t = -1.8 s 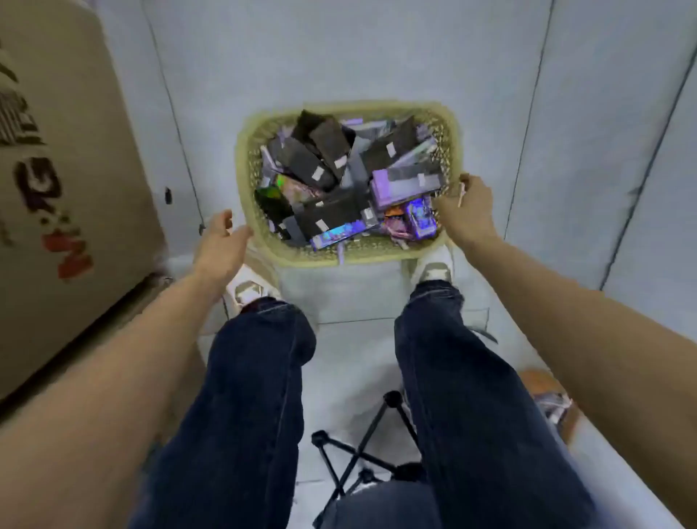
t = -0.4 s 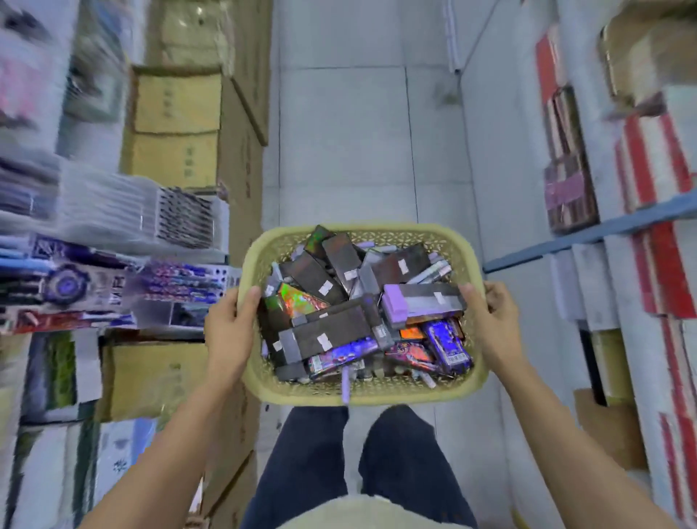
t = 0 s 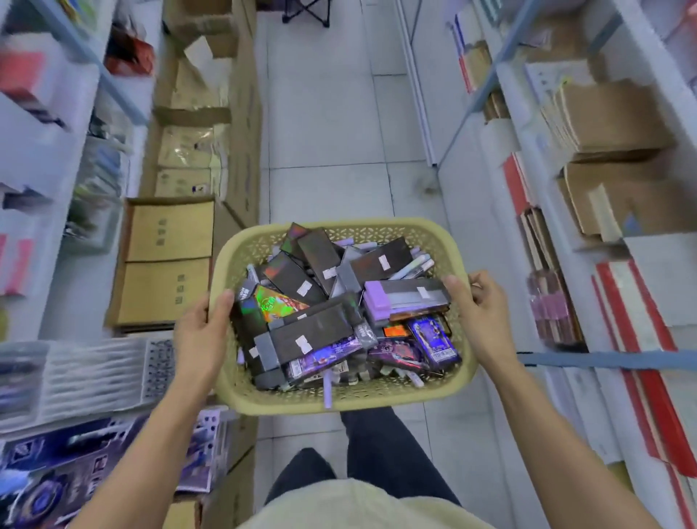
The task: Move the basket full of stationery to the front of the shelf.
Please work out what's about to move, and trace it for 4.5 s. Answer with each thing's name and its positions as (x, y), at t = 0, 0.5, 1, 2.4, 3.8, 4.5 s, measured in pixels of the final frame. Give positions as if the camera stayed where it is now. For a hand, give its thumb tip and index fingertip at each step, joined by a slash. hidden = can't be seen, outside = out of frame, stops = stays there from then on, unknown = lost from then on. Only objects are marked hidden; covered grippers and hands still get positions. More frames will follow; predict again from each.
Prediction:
yellow plastic basket: (344, 316) (315, 33) outside outside outside outside
left hand: (228, 291)/(238, 305) (227, 56)/(232, 79) outside outside outside outside
right hand: (448, 276)/(454, 290) (404, 55)/(406, 67) outside outside outside outside

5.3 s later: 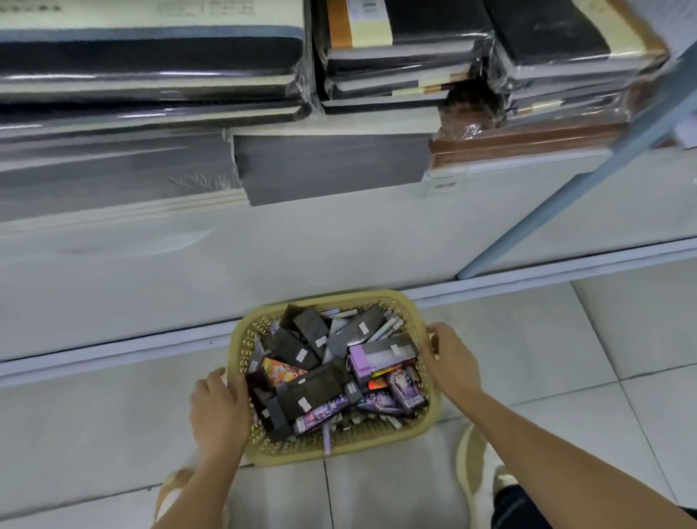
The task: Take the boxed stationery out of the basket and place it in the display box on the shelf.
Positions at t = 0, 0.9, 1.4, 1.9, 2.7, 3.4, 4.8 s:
yellow plastic basket: (333, 377) (319, 424) (319, 424) (319, 424) hidden hidden hidden
lilac Kuromi lead box: (382, 356) (372, 360) (229, 374) hidden hidden hidden hidden
black lead box with purple art: (308, 395) (295, 372) (201, 329) hidden hidden hidden hidden
left hand: (235, 376)/(225, 380) (302, 366)/(301, 368) (248, 330)/(230, 299) unknown
right hand: (421, 339)/(427, 334) (374, 321)/(374, 324) (271, 250)/(270, 221) unknown

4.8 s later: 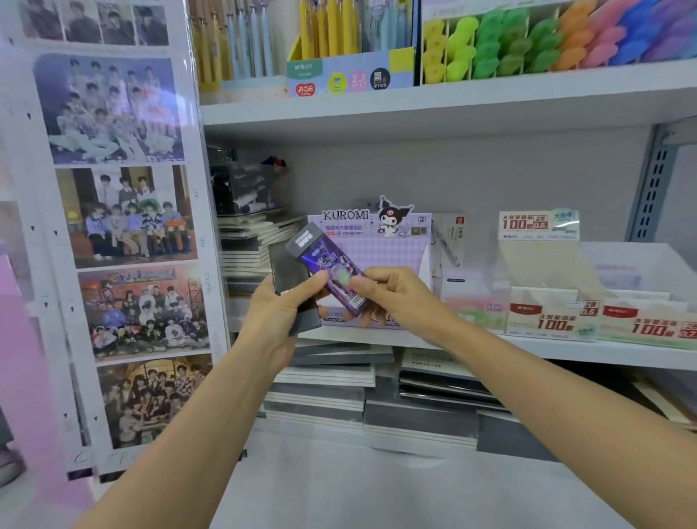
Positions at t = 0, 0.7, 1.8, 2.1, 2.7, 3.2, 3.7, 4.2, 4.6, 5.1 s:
black lead box with purple art: (331, 269) (360, 250) (355, 267) (352, 268) (348, 261) (348, 261) (348, 261) hidden hidden hidden
black lead box with fiery art: (292, 288) (302, 293) (308, 297) (309, 296) (343, 274) (360, 285) (358, 265) (356, 270) (356, 276) (356, 276)
left hand: (326, 274)/(315, 264) (315, 296)/(311, 278) (327, 300)/(321, 285) (323, 296)/(322, 284) (302, 252)/(323, 271) (350, 288)/(349, 299) (344, 333)/(347, 306) (335, 337)/(343, 309) (367, 368)/(372, 348) outside
right hand: (351, 280)/(344, 292) (368, 234)/(369, 224) (358, 253)/(356, 239) (355, 245)/(359, 228) (363, 281)/(354, 270) (354, 263)/(344, 245) (362, 251)/(363, 240) (359, 262)/(353, 244) (399, 321)/(390, 325) outside

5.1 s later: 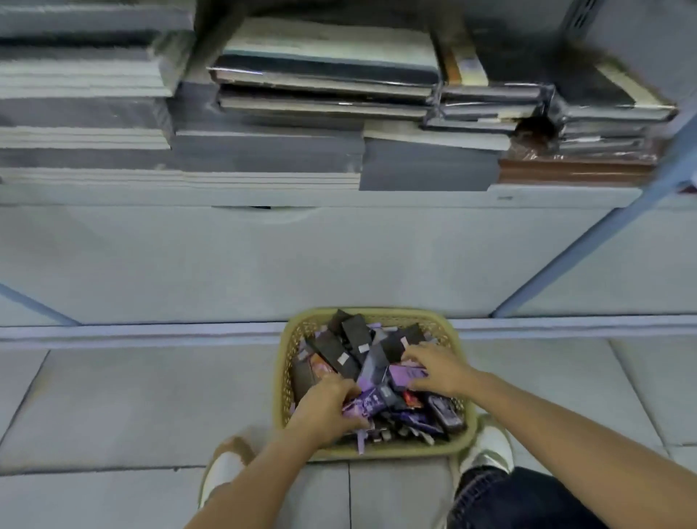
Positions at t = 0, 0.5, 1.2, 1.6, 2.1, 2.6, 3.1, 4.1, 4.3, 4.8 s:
lilac Kuromi lead box: (408, 376) (413, 383) (365, 285) (165, 58) hidden outside outside hidden hidden hidden
black lead box with orange art: hidden hidden (327, 286) (47, 83) hidden outside outside hidden hidden outside
black lead box with holographic purple art: (370, 402) (373, 405) hidden hidden hidden outside outside hidden outside outside
left hand: (368, 421)/(357, 395) (372, 415)/(359, 401) (357, 300)/(349, 279) (98, 83)/(120, 75) outside outside outside outside outside outside
right hand: (406, 384)/(403, 361) (405, 404)/(407, 377) (351, 252)/(339, 259) outside unknown

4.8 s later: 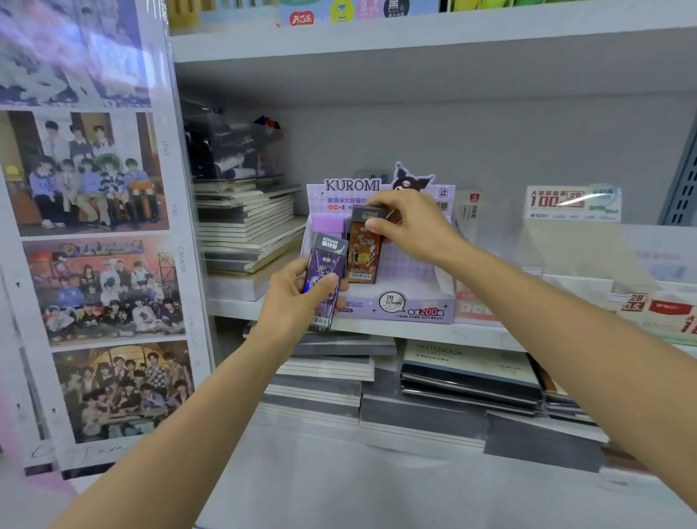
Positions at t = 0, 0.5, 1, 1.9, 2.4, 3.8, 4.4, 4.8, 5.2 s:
black lead box with holographic purple art: (325, 281) (321, 278) (324, 277) (402, 233) (395, 243) hidden hidden hidden hidden
left hand: (333, 275)/(337, 265) (332, 265)/(334, 258) (334, 269)/(336, 258) (365, 310)/(369, 295) (364, 303)/(364, 301) outside outside outside outside
right hand: (366, 220)/(363, 212) (360, 219)/(357, 205) (373, 232)/(361, 212) (409, 214)/(407, 203) (399, 218)/(396, 209) outside outside outside outside

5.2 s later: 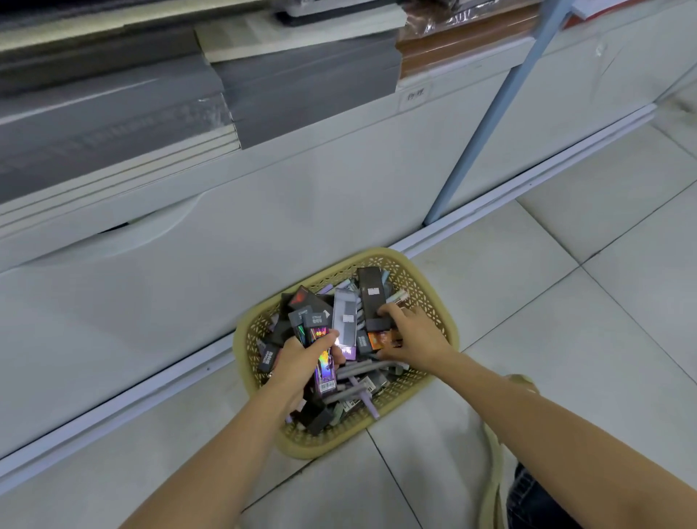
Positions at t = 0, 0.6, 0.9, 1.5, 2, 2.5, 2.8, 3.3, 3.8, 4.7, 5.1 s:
black lead box with holographic purple art: (322, 354) (325, 372) (290, 378) (277, 279) hidden hidden hidden hidden hidden hidden hidden
black lead box with dark violet art: (301, 327) (290, 323) (270, 334) (260, 271) hidden hidden hidden hidden hidden hidden hidden
black lead box with orange art: (381, 340) (337, 350) (304, 369) (302, 315) hidden hidden hidden hidden hidden hidden hidden
lilac Kuromi lead box: (345, 323) (345, 323) (345, 320) (362, 257) hidden hidden hidden hidden hidden hidden hidden
left hand: (334, 335)/(338, 343) (337, 328)/(332, 327) (311, 340)/(312, 343) (321, 278)/(316, 285) unknown
right hand: (375, 355)/(380, 314) (353, 321)/(352, 316) (326, 349)/(346, 306) (369, 259)/(376, 244) unknown

